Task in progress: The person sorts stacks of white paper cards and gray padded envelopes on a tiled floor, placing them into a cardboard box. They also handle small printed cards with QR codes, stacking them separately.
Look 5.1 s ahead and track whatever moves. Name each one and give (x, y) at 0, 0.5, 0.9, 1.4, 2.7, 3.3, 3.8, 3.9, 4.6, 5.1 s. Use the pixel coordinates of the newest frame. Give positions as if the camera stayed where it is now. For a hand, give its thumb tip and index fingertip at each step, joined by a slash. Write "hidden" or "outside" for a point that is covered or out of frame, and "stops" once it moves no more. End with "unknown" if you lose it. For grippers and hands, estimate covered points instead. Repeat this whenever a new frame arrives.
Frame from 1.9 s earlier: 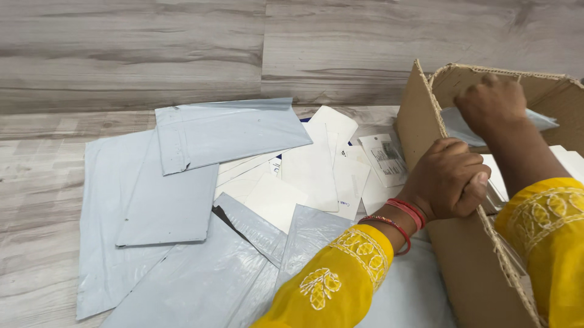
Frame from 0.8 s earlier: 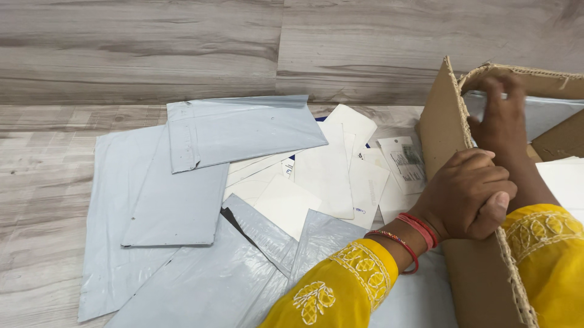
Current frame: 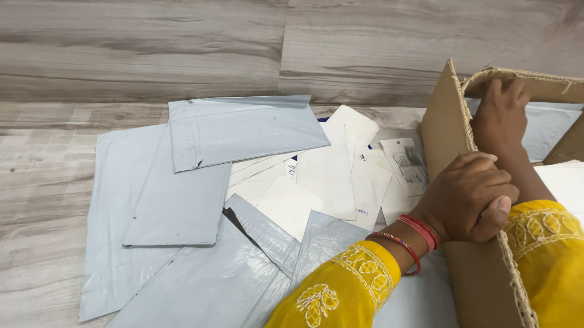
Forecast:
gray plastic envelope bundle: (546, 126) (571, 223) stops
gray envelope with black strip: (328, 239) (328, 239) (328, 239) (328, 239) (270, 252) (286, 166) (269, 154) (274, 158) (276, 165) (270, 160)
gray plastic envelope: (212, 284) (212, 284) (212, 284) (212, 284) (212, 284) (212, 284) (212, 284) outside outside (381, 193)
brown cardboard box: (506, 191) (530, 228) (523, 275) stops
left hand: (505, 199)/(500, 202) (520, 208)/(512, 211) (502, 287)/(515, 237) (261, 230)/(264, 213) (252, 222)/(293, 244) (247, 217)/(267, 201) (220, 199)/(248, 188) (223, 200)/(250, 189) (213, 184)/(247, 176) (219, 188)/(248, 180)
right hand: (477, 112)/(492, 94) (478, 116)/(488, 101) (436, 113)/(454, 99) (305, 230)/(317, 204) (248, 255)/(260, 263) (308, 180)/(300, 184) (309, 207)/(321, 193) (305, 209)/(321, 187) (281, 239)/(296, 190) (459, 188)/(460, 188)

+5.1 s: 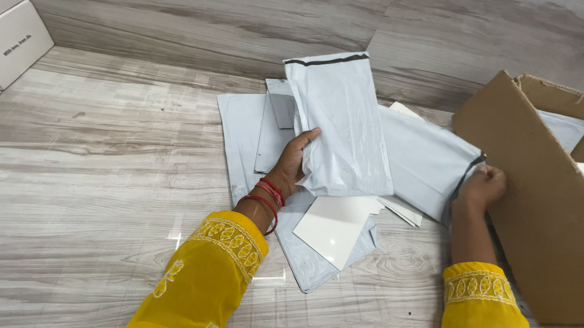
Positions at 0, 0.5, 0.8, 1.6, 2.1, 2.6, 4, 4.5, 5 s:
gray envelope with black strip: (339, 126) (336, 141) (305, 133) (209, 74) (211, 68) (213, 64) hidden hidden hidden
gray plastic envelope: (424, 159) (396, 124) (319, 129) (264, 83) (268, 83) (272, 85) hidden hidden hidden
folded gray plastic envelope: (272, 146) (272, 146) (272, 146) hidden hidden hidden (300, 155) hidden hidden
gray plastic envelope stack: (281, 102) (281, 102) (281, 102) (281, 102) (281, 102) (281, 102) (298, 110) (293, 109) (295, 101)
left hand: (318, 131)/(330, 134) (328, 148)/(330, 143) (319, 127)/(330, 139) (251, 99)/(262, 94) (253, 101)/(263, 96) (258, 107)/(267, 104) (269, 92)/(293, 101) (266, 95)/(293, 106) (281, 104)/(299, 109)
right hand: (482, 165)/(483, 166) (429, 147)/(431, 144) (334, 171)/(337, 157) (304, 148)/(319, 125) (288, 140)/(293, 115) (284, 132)/(285, 108) (337, 123)/(346, 126) (295, 178)/(289, 120) (292, 152)/(295, 109)

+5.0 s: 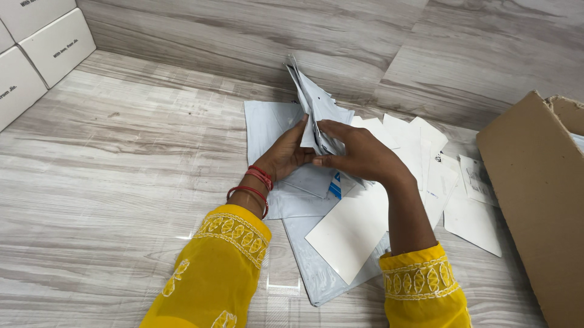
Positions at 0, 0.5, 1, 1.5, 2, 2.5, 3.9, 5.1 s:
gray plastic envelope stack: (319, 114) (320, 102) (357, 95) (303, 94) (289, 95) (298, 96) (366, 113) outside
brown cardboard box: (540, 200) (540, 200) (540, 200) (540, 200) (540, 200) (540, 200) (540, 200) outside
left hand: (303, 115)/(321, 120) (300, 112)/(323, 119) (309, 118)/(303, 116) (283, 114)/(294, 112) (289, 132)/(296, 123) (293, 136)/(297, 114) (325, 114)/(333, 116) (568, 220)/outside
right hand: (313, 165)/(318, 121) (315, 150)/(324, 136) (404, 93)/(396, 98) (338, 127)/(348, 115) (346, 137)/(346, 139) (359, 117)/(354, 87) (392, 160)/(413, 110) (559, 153)/(573, 159)

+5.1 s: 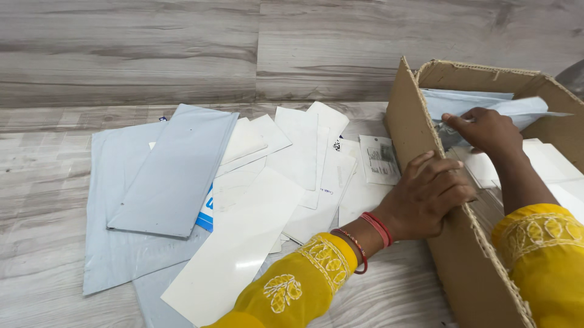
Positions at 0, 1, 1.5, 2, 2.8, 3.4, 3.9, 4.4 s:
gray plastic envelope stack: (511, 114) (487, 126) stops
long white card: (237, 244) (237, 244) (225, 247) (313, 187) outside outside hidden hidden
brown cardboard box: (493, 187) (482, 214) (482, 214) (482, 214) (544, 227) (518, 212) (513, 237) (393, 213)
left hand: (450, 203)/(470, 195) (422, 253)/(455, 208) (264, 256)/(249, 200) (305, 249)/(285, 190) (549, 277)/(532, 265) (523, 275)/(510, 267) (524, 300)/(521, 283) (248, 214)/(249, 199)
right hand: (448, 121)/(464, 122) (376, 128)/(377, 100) (275, 197)/(296, 171) (383, 110)/(382, 116) (526, 141)/(535, 141) (480, 155)/(488, 157) (423, 111)/(438, 101) (250, 180)/(265, 154)

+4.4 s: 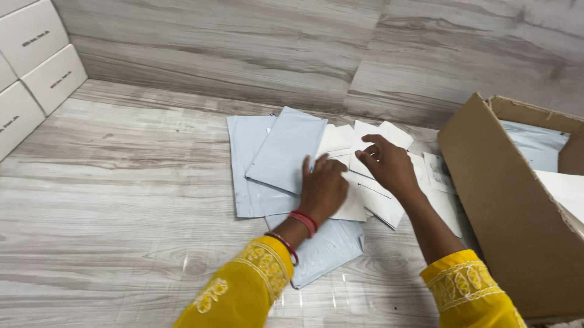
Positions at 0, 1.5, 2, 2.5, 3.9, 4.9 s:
folded gray plastic envelope: (287, 148) (255, 114) (269, 115) (273, 116) (265, 122) (314, 150)
large gray plastic envelope: (245, 164) (245, 164) (268, 193) (260, 190) (288, 132) hidden
glossy gray plastic envelope: (324, 248) (324, 248) (324, 248) (324, 248) (324, 248) (317, 230)
blue Paytm QR card: (307, 176) (307, 176) (307, 176) (307, 176) (343, 182) hidden
left hand: (342, 180)/(343, 170) (241, 126)/(251, 128) (247, 122)/(261, 130) (253, 125)/(265, 128) (248, 122)/(254, 133) (281, 139)/(280, 139)
right hand: (354, 152)/(363, 139) (269, 202)/(280, 163) (274, 186)/(276, 178) (265, 192)/(267, 185) (328, 162)/(334, 170) (354, 140)/(346, 141)

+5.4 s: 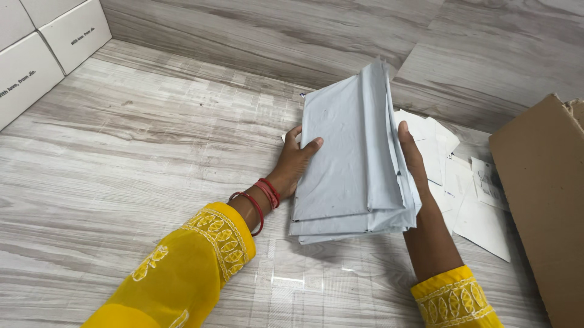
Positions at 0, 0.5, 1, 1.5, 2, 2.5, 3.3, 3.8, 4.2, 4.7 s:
folded gray plastic envelope: (351, 155) (352, 156) (323, 150) (324, 142) (467, 145) outside outside outside outside outside
brown cardboard box: (546, 200) (546, 200) (546, 200) (546, 200) (546, 200) outside outside outside outside outside
left hand: (321, 139)/(304, 128) (323, 142)/(305, 118) (302, 130)/(288, 118) (301, 128)/(291, 118) (378, 127)/(407, 127) outside outside outside outside outside
right hand: (404, 127)/(379, 124) (378, 144)/(380, 131) (321, 173)/(338, 139) (321, 250)/(302, 182) (481, 207)/(476, 181) outside (580, 150)/outside (569, 172)/(562, 152) (558, 150)/(566, 137) (566, 162)/(571, 134)

